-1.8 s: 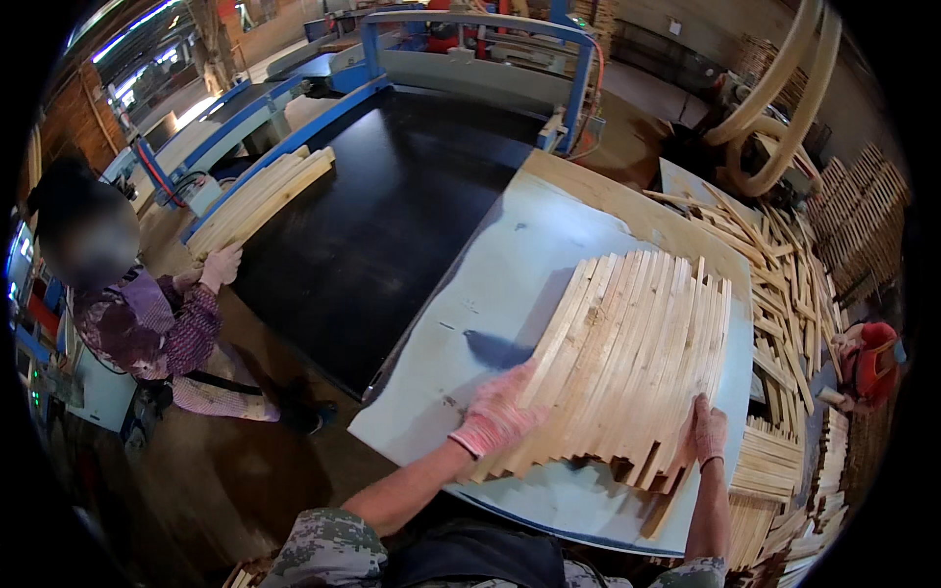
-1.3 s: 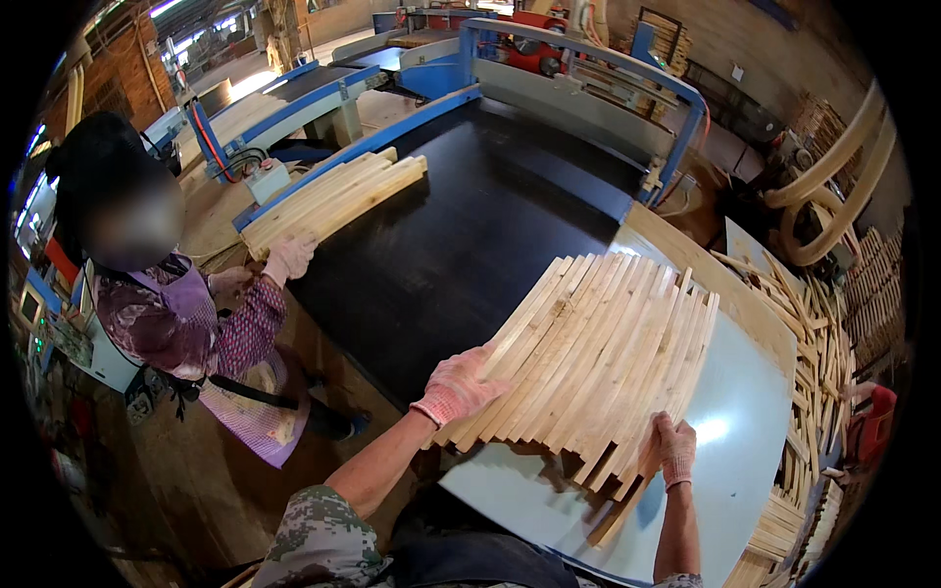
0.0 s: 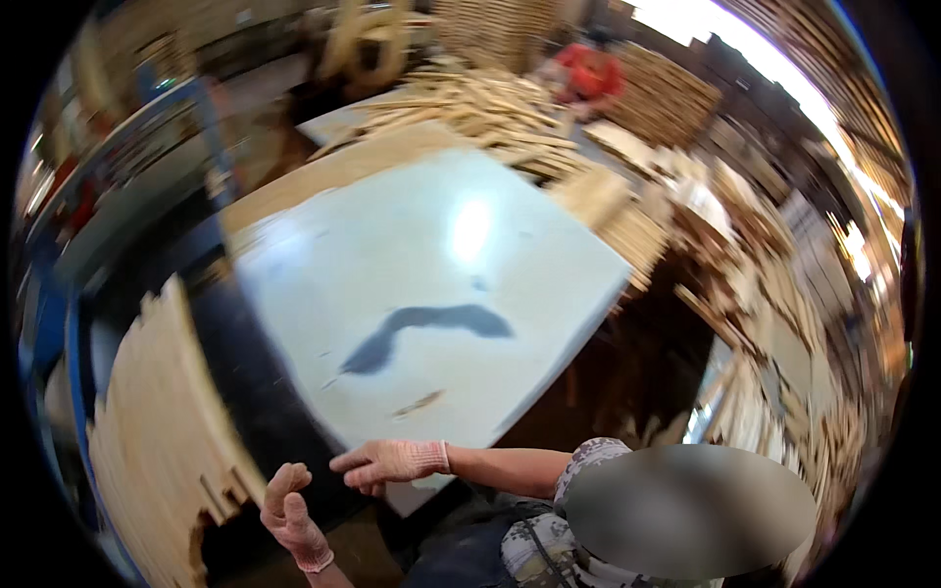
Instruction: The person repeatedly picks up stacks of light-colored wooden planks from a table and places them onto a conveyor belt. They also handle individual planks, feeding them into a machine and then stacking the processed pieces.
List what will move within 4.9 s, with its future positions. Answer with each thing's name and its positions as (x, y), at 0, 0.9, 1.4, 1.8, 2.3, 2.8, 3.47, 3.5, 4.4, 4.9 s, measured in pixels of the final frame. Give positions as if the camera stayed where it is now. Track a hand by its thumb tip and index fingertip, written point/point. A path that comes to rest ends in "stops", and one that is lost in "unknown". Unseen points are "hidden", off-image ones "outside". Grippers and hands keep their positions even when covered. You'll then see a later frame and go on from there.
medium bunch of pale wooden planks: hidden (706, 214) (706, 214) (706, 214) (708, 215) (706, 214) (706, 217) (706, 216) (696, 197) (618, 226)
left hand: (294, 492)/(290, 466) (642, 393)/(636, 388) (684, 328)/(678, 327) (681, 236)/(672, 234) (670, 204)/(656, 204) (683, 212)/(669, 203) (686, 214)/(672, 207) (688, 216)/(673, 208) (684, 216)/(659, 193) (629, 271)/(580, 256)
right hand: (349, 475)/(339, 465) (613, 502)/(607, 513) (664, 430)/(661, 435) (725, 302)/(726, 306) (728, 239)/(725, 246) (720, 230)/(720, 248) (717, 234)/(718, 251) (717, 234)/(718, 251) (704, 217)/(698, 220) (640, 231)/(632, 231)

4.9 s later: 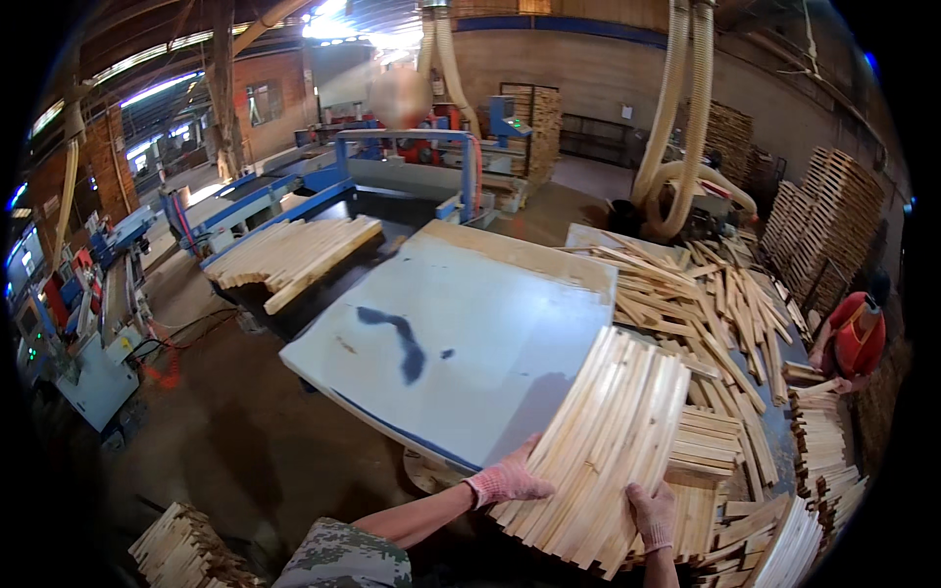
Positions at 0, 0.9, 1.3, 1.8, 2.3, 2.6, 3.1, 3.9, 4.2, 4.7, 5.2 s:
wide bunch of pale wooden planks: (301, 250) (301, 250) (301, 250) (301, 250) (301, 250) (301, 250) (297, 251) (390, 218) stops
medium bunch of pale wooden planks: (603, 448) (404, 331) (356, 289) (341, 278) (331, 271) (331, 274) (332, 278) (442, 225) stops
small bundle of wooden planks: hidden hidden hidden (370, 294) (387, 306) (392, 312) (400, 311) stops
long narrow wooden strip: (324, 262) (324, 262) (324, 262) (324, 262) (324, 262) (327, 276) (332, 297) (393, 237) stops
left hand: (552, 491)/(542, 435) (379, 352)/(362, 326) (333, 307)/(320, 292) (327, 304)/(331, 288) (328, 304)/(335, 289) (305, 302)/(319, 286) (234, 267)/(226, 252) (217, 245)/(217, 235) (219, 283)/(227, 289) (231, 394)/(231, 401) (279, 380)/(278, 386)
right hand: (635, 488)/(638, 486) (419, 356)/(437, 365) (363, 307)/(382, 318) (348, 292)/(379, 285) (367, 299)/(395, 289) (372, 304)/(404, 292) (345, 299)/(369, 299) (344, 295)/(371, 298) (347, 295)/(373, 296) (299, 314)/(320, 318) (273, 448)/(277, 460)

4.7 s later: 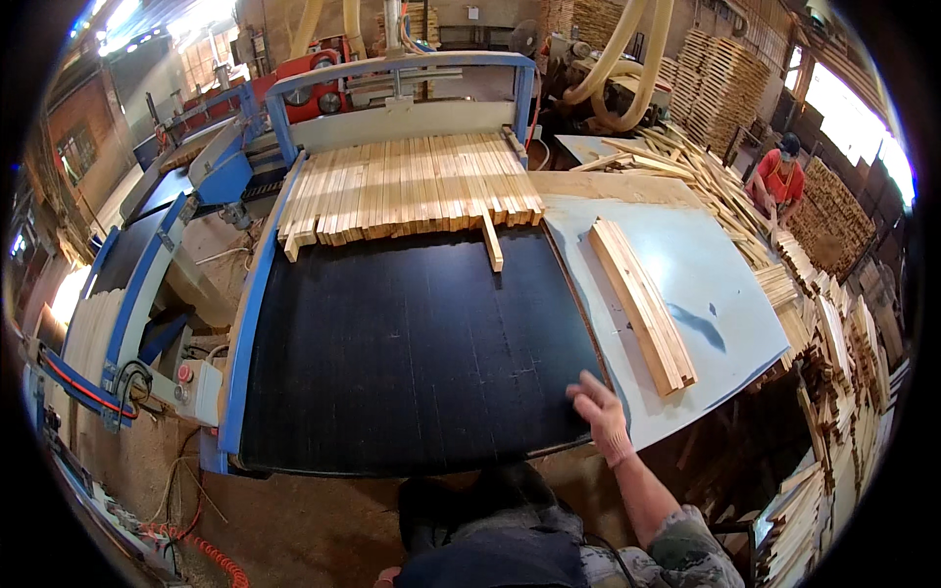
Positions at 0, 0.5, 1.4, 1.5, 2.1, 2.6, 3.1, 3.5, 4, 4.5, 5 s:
slim pale wooden plank: hidden hidden hidden hidden (803, 502) (803, 502) (801, 501) (796, 508) (797, 495) (785, 488) hidden
left hand: (404, 557)/(406, 562) (431, 488)/(430, 493) (555, 505)/(551, 500) (575, 503)/(570, 497) (658, 473)/(647, 476) (679, 468)/(669, 474) (683, 476)/(670, 474) (766, 479)/(766, 459) (767, 509)/(765, 503) (777, 501)/(777, 487) (778, 498)/(777, 480)
right hand: (577, 400)/(578, 379) (588, 540)/(588, 543) (638, 584)/(630, 586) (633, 585)/(624, 586) outside (706, 563)/(697, 572) (762, 530)/(774, 534) (771, 534)/(773, 534) (785, 517)/(783, 517) (788, 521)/(785, 527) (771, 574)/(778, 579)

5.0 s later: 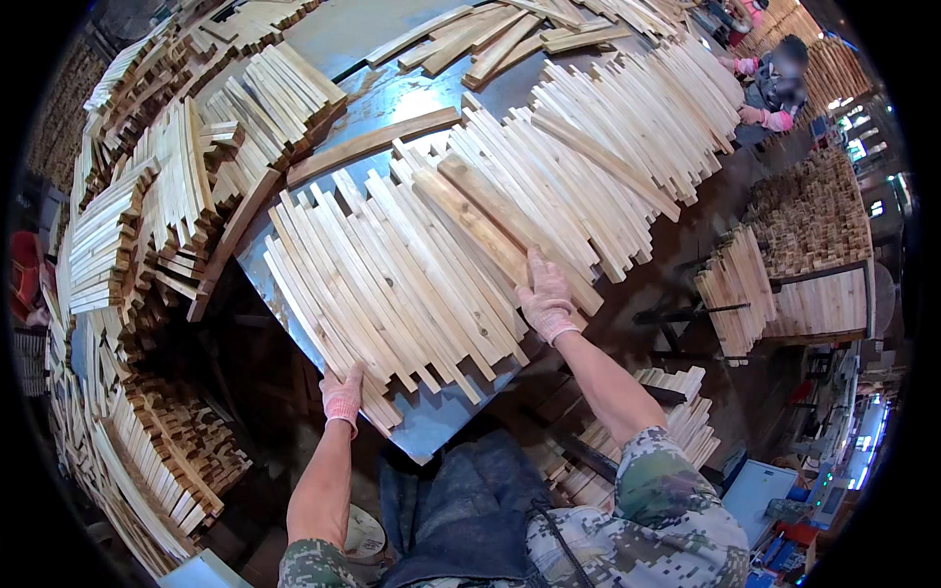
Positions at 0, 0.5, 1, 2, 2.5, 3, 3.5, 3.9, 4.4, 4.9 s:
pair of broad tan planks: (503, 232) (511, 235) (442, 366) (482, 405) (688, 470) (655, 445) hidden hidden hidden hidden
wide bunch of uneven wooden planks: (390, 287) (390, 287) (390, 287) (390, 287) (390, 287) (390, 287) (390, 287) (381, 291) (376, 290) (391, 360)
left hand: (361, 366)/(327, 359) (357, 367)/(329, 361) (443, 399)/(450, 393) (407, 437)/(407, 415) (334, 439)/(328, 445) (337, 443)/(339, 437) (319, 381)/(308, 378) (295, 331)/(305, 334) (301, 321)/(302, 322) (348, 414)/(347, 404)
right hand: (522, 290)/(538, 249) (538, 293)/(552, 251) (453, 419)/(444, 395) (477, 448)/(468, 428) (648, 490)/(662, 486) (643, 459)/(645, 460) (551, 343)/(577, 317) (519, 366)/(531, 343) (484, 273)/(498, 248) (500, 349)/(497, 329)

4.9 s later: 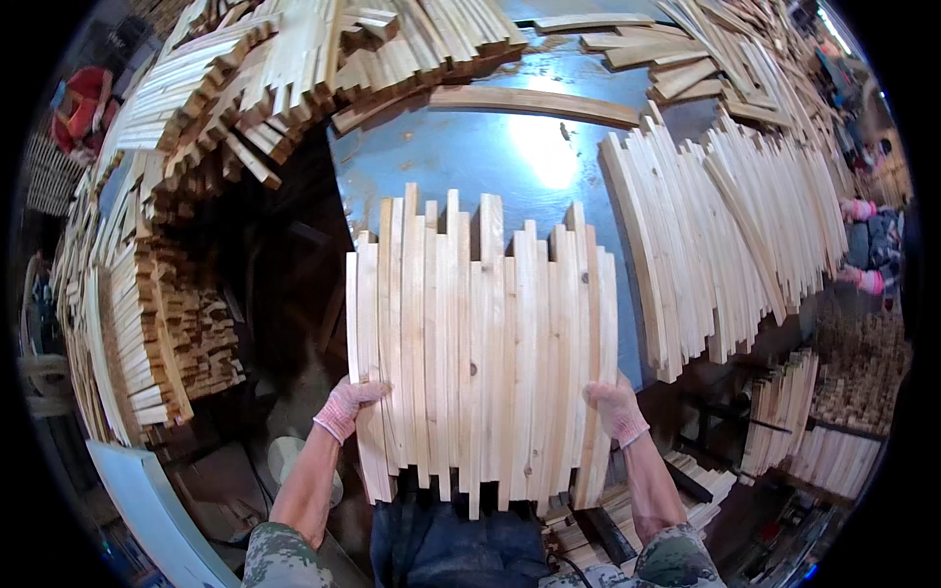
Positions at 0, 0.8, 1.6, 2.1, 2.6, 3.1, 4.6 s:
wide bunch of uneven wooden planks: (479, 353) (318, 458) outside (181, 569) outside stops
left hand: (389, 387)/(389, 372) (289, 546)/(268, 500) outside outside outside stops
right hand: (591, 386)/(590, 362) (558, 418)/(555, 395) (179, 510)/(179, 503) (143, 493)/(145, 491) (151, 529)/(148, 523) (156, 544)/(144, 513) (139, 512)/(139, 503)

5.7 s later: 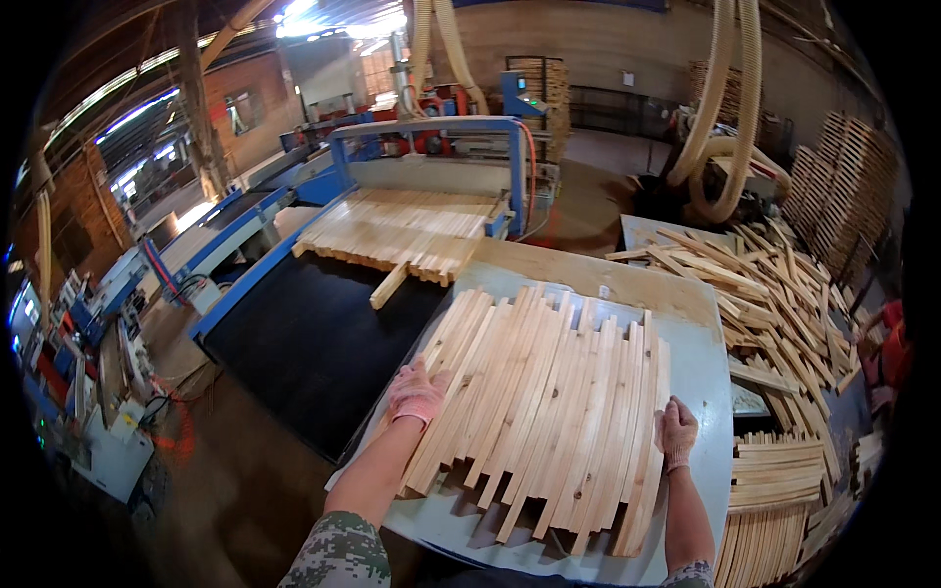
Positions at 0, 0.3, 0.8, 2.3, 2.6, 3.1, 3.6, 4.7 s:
small bundle of wooden planks: (441, 357) (444, 356) (416, 381) (416, 381) (416, 381) (416, 381) (416, 381) hidden
wide bunch of uneven wooden planks: (556, 412) (556, 409) (535, 409) stops
long flat wooden plank: hidden hidden (651, 427) (553, 443) (408, 358) (420, 396) (406, 388) (406, 388)
long narrow wooden strip: (404, 268) (404, 268) (404, 268) (404, 268) (404, 268) (404, 268) (404, 268) (318, 334)
left hand: (446, 373)/(416, 358) (447, 374)/(417, 357) (293, 433)/(297, 425) (301, 518)/(303, 523) (289, 497)/(291, 502) (258, 462)/(269, 466) (373, 332)/(372, 317) (264, 431)/(276, 404)
right hand: (671, 404)/(672, 397) (672, 403)/(673, 397) (651, 404)/(673, 383) (500, 553)/(502, 565) (364, 475)/(368, 485) (390, 469)/(405, 480) (319, 439)/(345, 429) (282, 363)/(302, 356)

